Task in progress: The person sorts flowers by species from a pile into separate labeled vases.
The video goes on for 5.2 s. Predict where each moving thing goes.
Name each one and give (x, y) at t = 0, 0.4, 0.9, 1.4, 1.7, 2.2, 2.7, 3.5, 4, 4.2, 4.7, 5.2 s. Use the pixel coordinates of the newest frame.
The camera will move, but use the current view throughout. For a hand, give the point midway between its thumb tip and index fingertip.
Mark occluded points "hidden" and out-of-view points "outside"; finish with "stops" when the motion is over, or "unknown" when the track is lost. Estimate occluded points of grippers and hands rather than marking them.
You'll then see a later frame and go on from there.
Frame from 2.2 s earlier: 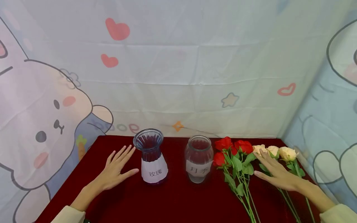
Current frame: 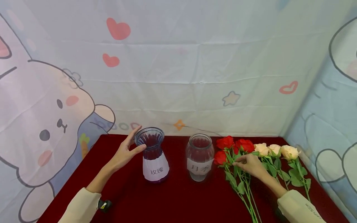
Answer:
red rose: (231, 159) (232, 160) (234, 156) (249, 145) (257, 141) (266, 138) (266, 132) (254, 120) (240, 113) (232, 111) (212, 109) (189, 115)
right hand: (229, 160) (229, 162) (231, 158) (243, 144) (250, 138) (258, 134) (260, 133) (243, 120) (230, 112) (223, 110) (204, 111) (182, 119)

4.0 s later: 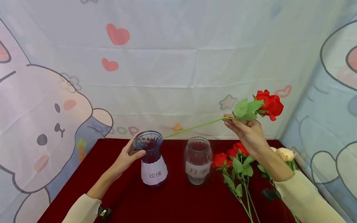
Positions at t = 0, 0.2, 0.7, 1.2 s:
red rose: (237, 115) (230, 113) (211, 112) (188, 118)
right hand: (227, 115) (220, 113) (202, 114) (181, 122)

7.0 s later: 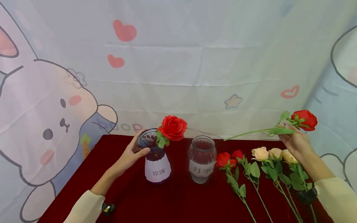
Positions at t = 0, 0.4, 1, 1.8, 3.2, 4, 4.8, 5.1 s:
red rose: hidden hidden (249, 118) (235, 117) (196, 117) (173, 120) stops

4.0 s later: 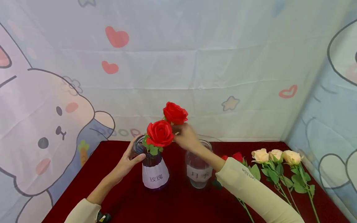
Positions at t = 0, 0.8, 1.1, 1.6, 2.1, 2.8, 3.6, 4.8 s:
dark red rosebud: (245, 167) (245, 167) (245, 167) (245, 167) (245, 167) (245, 167) (249, 171) (267, 142)
right hand: (167, 131) (163, 143) (175, 146) (205, 145) (228, 152) (241, 168) (246, 171) (270, 140)

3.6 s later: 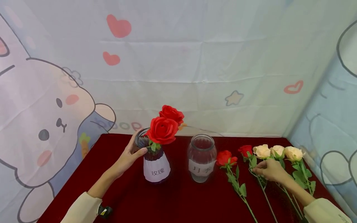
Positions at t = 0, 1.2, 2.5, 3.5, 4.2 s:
dark red rosebud: (255, 168) (279, 140) (252, 125) (231, 118) (204, 124)
right hand: (248, 167) (274, 137) (250, 129) (225, 118) (201, 125)

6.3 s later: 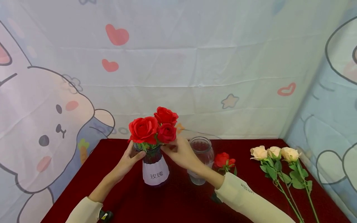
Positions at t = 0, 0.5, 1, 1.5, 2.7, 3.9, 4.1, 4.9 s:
red rose: (228, 169) (228, 169) (228, 169) (232, 178) (252, 163) (255, 150) (256, 146) (230, 140)
right hand: (161, 144) (194, 152) (230, 156) (227, 170) (242, 151) unknown

